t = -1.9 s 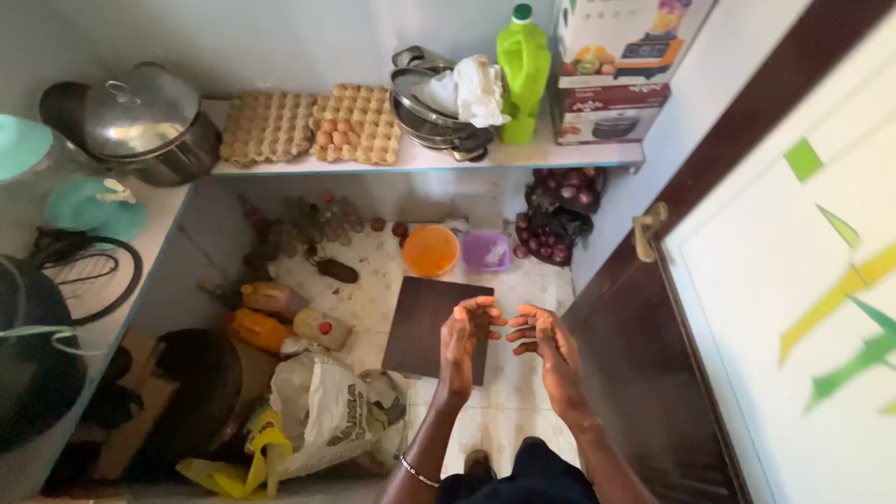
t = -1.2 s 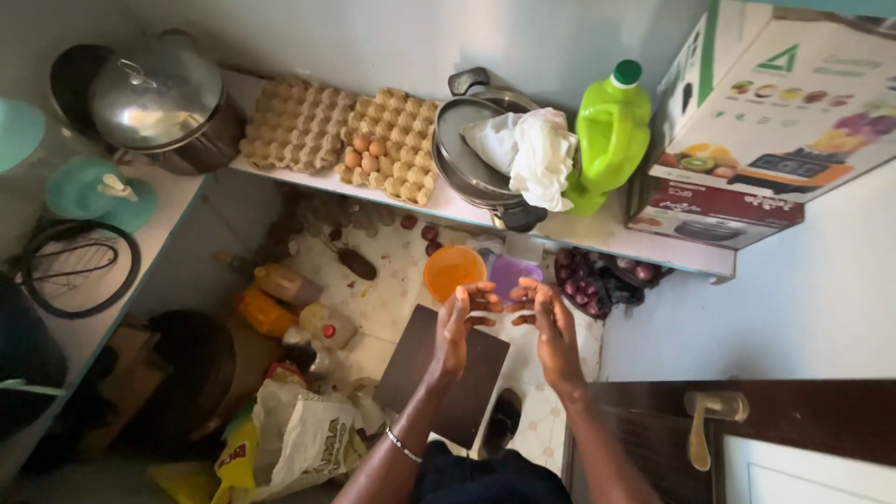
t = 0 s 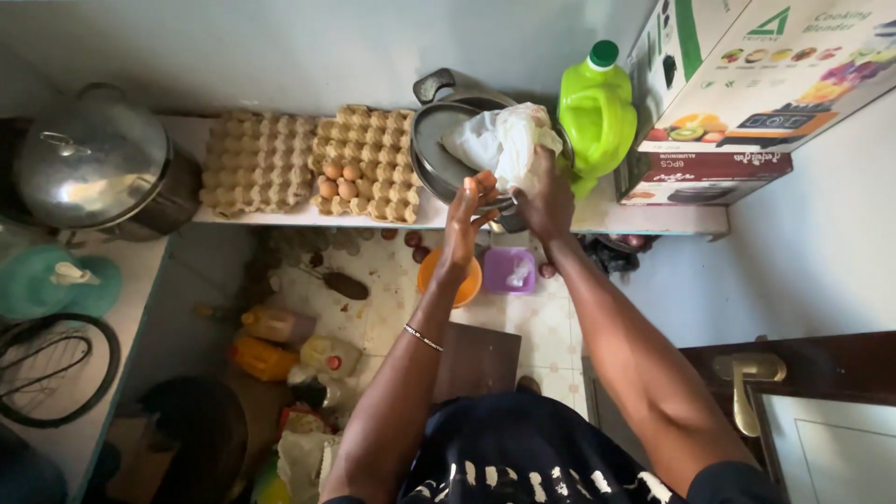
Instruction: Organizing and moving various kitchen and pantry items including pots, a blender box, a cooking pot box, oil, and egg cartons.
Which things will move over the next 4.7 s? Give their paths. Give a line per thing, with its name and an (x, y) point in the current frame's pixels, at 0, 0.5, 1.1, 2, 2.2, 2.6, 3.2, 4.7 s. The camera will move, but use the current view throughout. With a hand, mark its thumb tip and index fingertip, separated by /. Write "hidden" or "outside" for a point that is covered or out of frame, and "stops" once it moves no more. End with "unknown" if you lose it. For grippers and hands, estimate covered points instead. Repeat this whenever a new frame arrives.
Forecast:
white plastic bag: (507, 143) (507, 133) (496, 145) (471, 302) (484, 296) (479, 295) (492, 314) (464, 364)
left hand: (466, 184)/(486, 174) (458, 200)/(478, 192) (466, 232)/(424, 198) (495, 316)/(457, 264) (481, 329)/(454, 285) (433, 298)/(443, 295) (418, 299)/(430, 331) (437, 393)/(443, 370)
right hand: (512, 189)/(538, 145) (537, 117)/(541, 101) (558, 130)/(577, 116) (514, 334)/(521, 241) (516, 312)/(502, 275) (498, 315)/(485, 292) (539, 325)/(545, 276) (478, 417)/(477, 420)

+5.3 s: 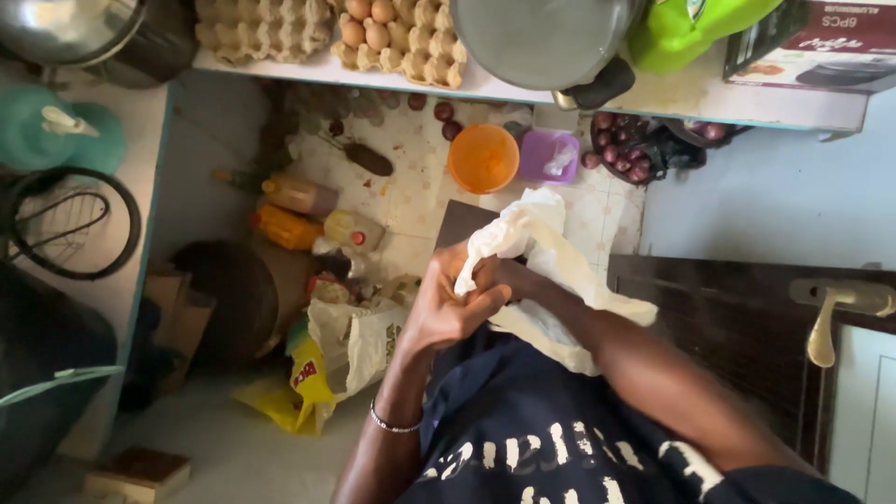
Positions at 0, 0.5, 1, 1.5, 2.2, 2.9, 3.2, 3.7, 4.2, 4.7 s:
white plastic bag: (539, 266) (536, 229) (567, 227) (567, 205) (524, 210) (555, 220) (579, 242) (557, 309) (555, 265) (564, 241)
handful of dark seeds: hidden (554, 262) (597, 274) (568, 225) hidden hidden hidden hidden hidden hidden
left hand: (504, 291)/(491, 284) (517, 292)/(539, 256) (515, 242)/(548, 233) (499, 213)/(542, 193) (452, 200)/(499, 172) (464, 240)/(521, 198) (514, 259)/(542, 288) (536, 453)/(529, 442) (542, 312)/(532, 320) (581, 297)/(563, 299)
right hand: (484, 294)/(480, 281) (590, 242)/(558, 235) (647, 254)/(584, 245) (612, 203)/(560, 195) (559, 250)/(534, 213) (570, 273)/(604, 198) (575, 296)/(647, 182) (605, 316)/(632, 220) (610, 343)/(671, 282) (547, 280)/(534, 262)

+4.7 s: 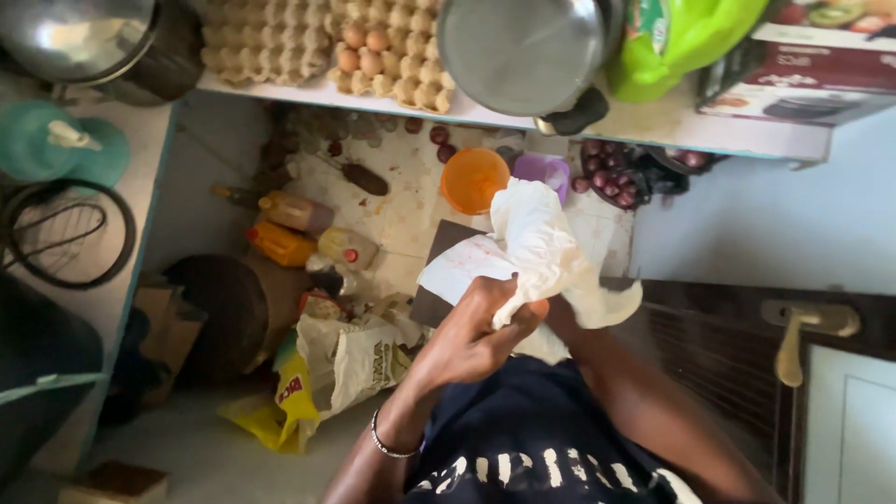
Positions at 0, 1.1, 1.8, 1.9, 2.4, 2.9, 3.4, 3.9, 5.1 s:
white plastic bag: (532, 259) (545, 256) (580, 260) (579, 261) (554, 247) (546, 247) (506, 221) (565, 129) (472, 209)
handful of dark seeds: hidden (570, 285) (599, 292) (594, 294) hidden hidden hidden hidden hidden
left hand: (539, 310)/(525, 313) (511, 291)/(543, 288) (522, 281)/(563, 287) (523, 281)/(557, 294) (498, 260)/(520, 282) (508, 232)/(540, 248) (474, 299)/(464, 211) (529, 232)/(506, 191) (455, 161)/(438, 145)
right hand: (520, 298)/(509, 280) (575, 270)/(553, 266) (626, 256)/(598, 244) (621, 257)/(590, 247) (536, 297)/(515, 260) (615, 246)/(615, 214) (522, 210)/(506, 191) (504, 182)/(510, 144) (482, 266)/(479, 227)

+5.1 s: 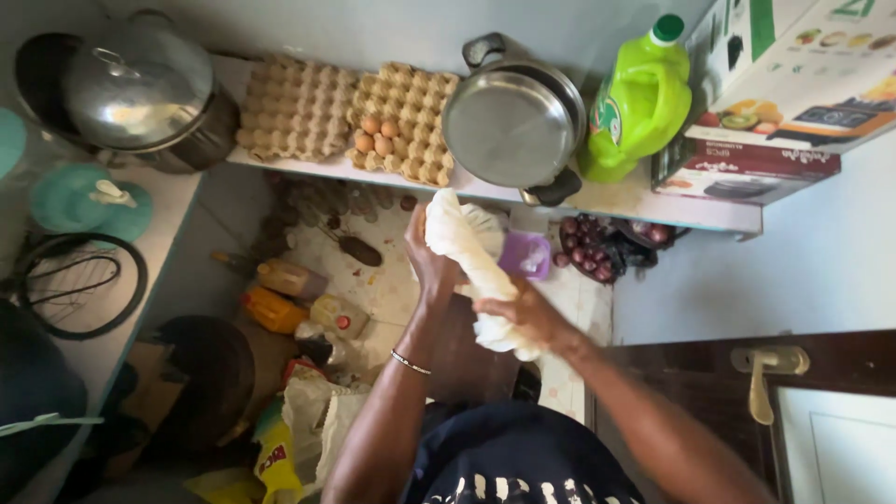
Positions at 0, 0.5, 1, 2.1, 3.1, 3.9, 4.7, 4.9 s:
white plastic bag: (473, 259) (504, 235) (534, 305) (498, 158) (511, 103) (541, 99) (553, 108) (553, 108)
left hand: (460, 218)/(445, 206) (485, 194)/(489, 185) (523, 247)/(517, 228) (498, 150)/(507, 141) (518, 92)/(536, 80) (571, 71)/(543, 91) (450, 84)/(452, 99) (459, 64)/(467, 73)
right hand: (482, 309)/(478, 276) (491, 303)/(484, 279) (514, 255)/(515, 235) (511, 202)/(521, 148) (541, 88)/(570, 81) (575, 88)/(578, 82) (580, 154)/(594, 150) (572, 164)/(587, 160)

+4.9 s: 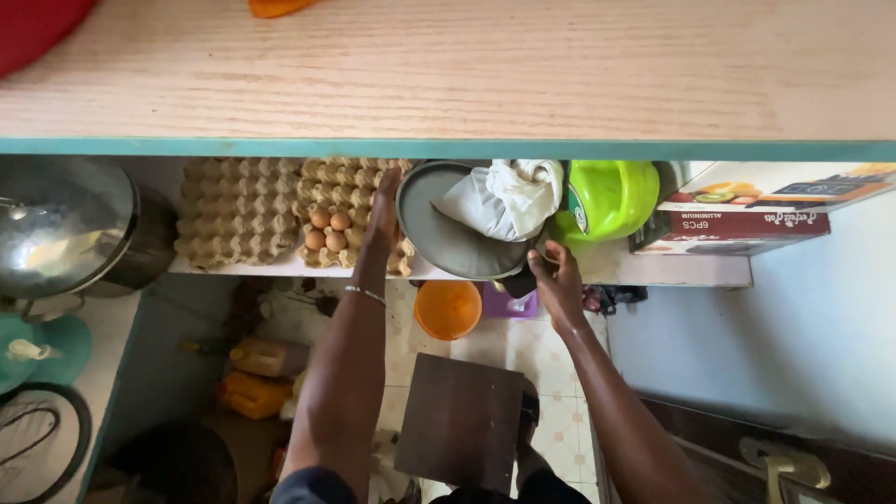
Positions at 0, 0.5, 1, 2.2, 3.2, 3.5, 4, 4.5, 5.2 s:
white plastic bag: (504, 197) (503, 217) (498, 214) (395, 434) outside outside outside outside outside
round steel plate: (466, 224) (469, 239) (468, 247) (428, 494) outside outside outside outside outside
steel pot with black handles: (480, 227) (479, 239) (474, 241) (395, 468) outside outside outside outside outside
left hand: (391, 166)/(405, 165) (413, 158)/(417, 151) (415, 183)/(419, 174) outside outside outside outside outside outside
right hand: (531, 254)/(547, 243) (537, 263)/(535, 269) (543, 259)/(548, 260) (467, 393)/(476, 392) outside outside outside outside outside

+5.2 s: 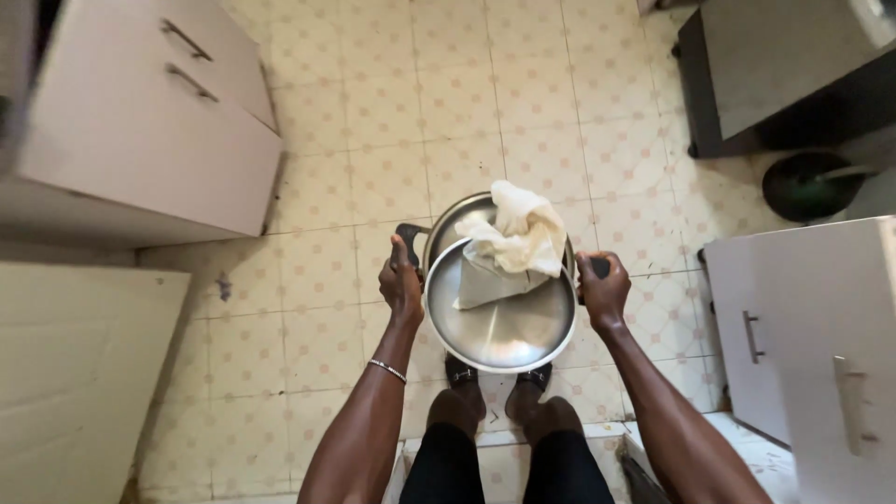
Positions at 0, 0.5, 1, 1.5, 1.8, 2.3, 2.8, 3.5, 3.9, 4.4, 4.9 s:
white plastic bag: (510, 245) (518, 215) (548, 217) (559, 219) (559, 219) (559, 219) (559, 219) hidden hidden hidden hidden
round steel plate: (500, 307) (510, 255) (538, 245) (545, 246) (545, 246) (545, 246) (545, 246) hidden hidden hidden hidden
steel pot with black handles: (500, 270) (511, 233) (541, 229) (550, 229) (550, 229) (550, 229) (550, 229) hidden hidden hidden hidden
left hand: (395, 236)/(411, 269) (449, 213)/(453, 229) (486, 201)/(495, 216) (502, 200)/(504, 208) (533, 214)/(530, 222) (593, 279)/(592, 291) outside outside unknown
right hand: (579, 254)/(584, 261) (560, 222)/(567, 225) (584, 229)/(589, 234) (596, 236)/(604, 235) (592, 247)/(596, 243) (652, 342)/(647, 330) outside unknown

